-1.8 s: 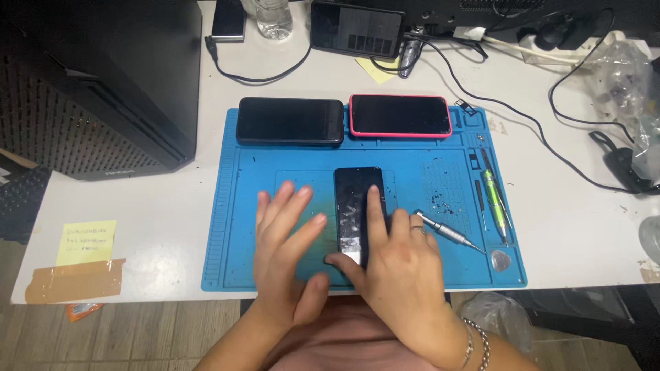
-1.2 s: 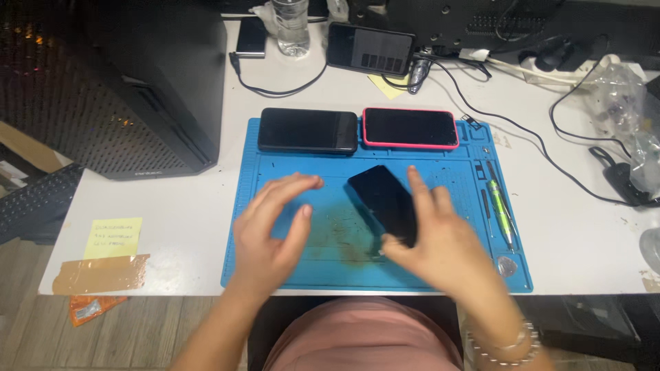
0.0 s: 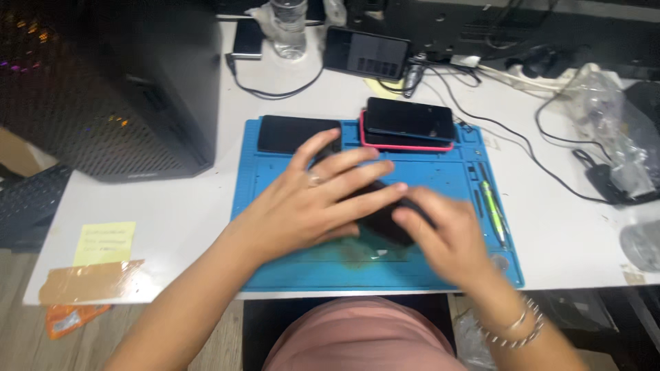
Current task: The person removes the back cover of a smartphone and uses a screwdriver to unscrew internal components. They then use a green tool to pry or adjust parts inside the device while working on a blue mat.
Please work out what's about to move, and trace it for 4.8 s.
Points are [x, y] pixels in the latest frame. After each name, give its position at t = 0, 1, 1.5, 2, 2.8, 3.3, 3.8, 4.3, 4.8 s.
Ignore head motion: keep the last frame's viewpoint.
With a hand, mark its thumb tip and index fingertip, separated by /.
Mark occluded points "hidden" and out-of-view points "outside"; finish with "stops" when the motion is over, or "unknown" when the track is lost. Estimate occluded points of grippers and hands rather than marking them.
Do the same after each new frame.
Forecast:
black smartphone: [373, 201] [399, 285] [424, 284] [438, 301] [440, 283] [441, 296] [447, 291] [453, 292] [458, 302]
black protective phone case: [373, 201] [398, 284] [423, 281] [437, 298] [438, 281] [438, 291] [448, 274] [447, 273] [435, 287]
left hand: [353, 227]/[400, 185] [419, 291]/[402, 280] [472, 291]/[424, 287] [488, 320]/[428, 296] [491, 318]/[421, 284] [473, 319]/[459, 255] [473, 326]/[480, 287] [450, 305]/[473, 272] [479, 340]/[494, 273]
right hand: [399, 214]/[397, 203] [436, 299]/[400, 272] [447, 336]/[441, 281] [474, 298]/[445, 291] [476, 292]/[440, 283] [466, 294]/[453, 287] [499, 290]/[486, 288] [467, 298]/[461, 271] [477, 304]/[463, 284]

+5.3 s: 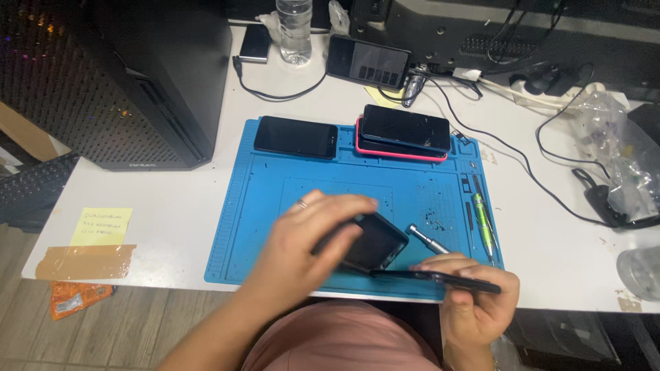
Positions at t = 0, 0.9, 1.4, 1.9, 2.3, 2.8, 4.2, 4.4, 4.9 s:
black smartphone: [437, 279] [438, 251] [453, 261] [380, 238] [351, 224] [356, 229] [363, 233] stops
black protective phone case: [361, 239] [304, 129] stops
thin metal opening pick: [490, 276] [490, 276] [490, 276] [490, 276] [492, 276] [469, 257] [386, 236] [390, 238] [378, 253]
left hand: [359, 229]/[374, 209] [273, 118]/[270, 106] [406, 288]/[425, 247] [368, 254]/[397, 241] [345, 241]/[368, 227] [370, 261]/[346, 192] [375, 275]/[348, 192] [379, 276]/[353, 191] [376, 281]/[352, 194]
right hand: [458, 294]/[466, 276] [473, 259]/[487, 237] [480, 266]/[466, 245] [508, 253]/[511, 241] [489, 284]/[501, 278] [479, 252]/[482, 256] [399, 241]/[399, 236] [404, 244]/[404, 238] [390, 255]/[389, 253]

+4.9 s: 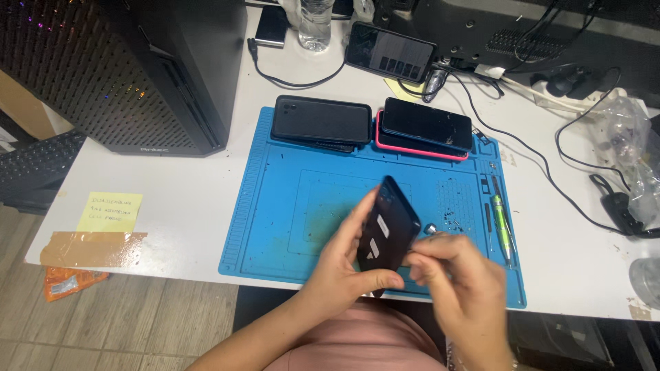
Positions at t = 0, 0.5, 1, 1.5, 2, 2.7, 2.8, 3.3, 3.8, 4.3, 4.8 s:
black smartphone: [389, 234] [382, 228] [377, 225] [368, 225] [379, 225] [410, 226] [409, 220] [399, 244] [393, 244] [394, 245] [405, 253]
black phone back cover: [386, 234] [379, 228] [374, 225] [364, 224] [377, 225] [410, 226] [409, 220] [396, 244] [390, 244] [391, 245] [402, 252]
thin metal opening pick: [409, 255] [388, 271] [378, 286] [384, 287] [402, 278] [425, 266] [430, 262] [428, 259] [419, 257] [418, 259] [427, 263]
left hand: [402, 282]/[376, 191] [390, 265]/[369, 187] [388, 259]/[357, 184] [382, 248]/[350, 183] [403, 277]/[362, 184] [384, 246]/[378, 197] [385, 241]/[379, 197] [398, 243]/[398, 205] [391, 240]/[391, 203] [392, 243]/[391, 202] [397, 250]/[400, 209]
right hand: [415, 256]/[414, 254] [392, 279]/[392, 279] [378, 291]/[385, 291] [389, 291]/[396, 318] [391, 295]/[402, 311] [431, 273]/[415, 283] [435, 270]/[424, 288] [434, 266]/[413, 284] [423, 262]/[406, 283] [421, 263]/[413, 295] [433, 265]/[435, 298]

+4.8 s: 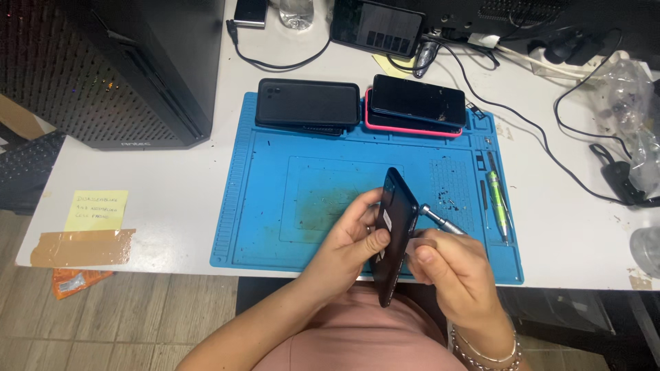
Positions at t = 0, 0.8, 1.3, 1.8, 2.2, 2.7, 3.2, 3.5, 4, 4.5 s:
black smartphone: [396, 235] [399, 240] [384, 225] [368, 208] [380, 214] [381, 214] [375, 214] [359, 211] [354, 204] [350, 204]
black phone back cover: [393, 235] [396, 240] [381, 225] [365, 208] [377, 215] [378, 214] [370, 214] [357, 211] [349, 205] [346, 205]
thin metal opening pick: [417, 245] [417, 258] [425, 243] [395, 281] [387, 287] [390, 285] [393, 283] [395, 281] [383, 269] [380, 274]
left hand: [387, 233]/[391, 191] [393, 248]/[389, 195] [402, 263]/[371, 185] [380, 219]/[369, 171] [394, 238]/[377, 175] [403, 250]/[362, 177] [397, 251]/[355, 176] [375, 227]/[365, 176] [361, 211]/[366, 178] [358, 212]/[362, 176]
right hand: [422, 247]/[426, 280] [419, 264]/[431, 285] [433, 251]/[440, 281] [401, 285]/[421, 302] [392, 292]/[411, 302] [394, 290]/[409, 307] [401, 280]/[410, 301] [404, 289]/[418, 301] [387, 273]/[394, 277] [383, 274]/[393, 278]

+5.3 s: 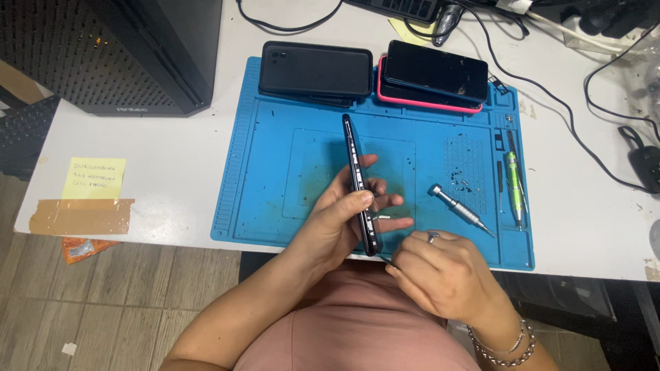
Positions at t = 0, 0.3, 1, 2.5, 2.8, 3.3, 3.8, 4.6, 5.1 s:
thin metal opening pick: [386, 261] [384, 260] [384, 258] [399, 251] [395, 255] [383, 249] [385, 239] [447, 247] [525, 245]
left hand: [371, 194]/[376, 159] [372, 194]/[377, 158] [375, 196]/[382, 162] [366, 196]/[373, 155] [374, 203]/[378, 157] [370, 195]/[373, 154] [365, 192]/[364, 151] [379, 202]/[377, 156] [384, 207]/[383, 157]
right hand: [388, 265]/[411, 272] [389, 261]/[408, 271] [391, 259]/[406, 264] [403, 251]/[415, 255] [402, 251]/[416, 258] [390, 245]/[404, 257] [392, 235]/[402, 257] [449, 257]/[438, 260] [523, 247]/[524, 286]

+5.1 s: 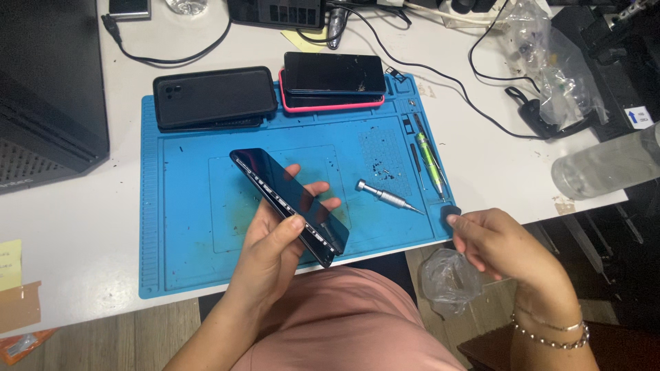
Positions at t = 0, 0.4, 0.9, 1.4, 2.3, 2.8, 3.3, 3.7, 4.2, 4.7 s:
black smartphone: [290, 205] [299, 209] [309, 210] [317, 207] [383, 175] [370, 186] [338, 205] [332, 209] [335, 215] [333, 219]
black phone back cover: [280, 209] [292, 215] [306, 213] [314, 210] [217, 157] stops
silver precision screwdriver: [388, 197] [388, 197] [388, 197] [388, 197] [388, 197] [388, 197] [388, 197] [393, 197] [382, 179] [422, 174]
left hand: [302, 219]/[297, 168] [312, 232]/[303, 166] [330, 248]/[314, 167] [330, 251]/[315, 164] [212, 186]/[255, 166] [235, 209]/[257, 177] [315, 226]/[313, 197] [318, 229]/[314, 207] [320, 231]/[313, 204] [326, 216]/[329, 190]
right hand: [450, 217]/[460, 252] [428, 226]/[419, 217] [327, 262]/[316, 195] [333, 255]/[321, 195] [382, 228]/[382, 174] [396, 227]/[359, 185] [345, 238]/[342, 228] [387, 198]/[394, 196] [419, 209]/[395, 164] [418, 183]/[462, 139]

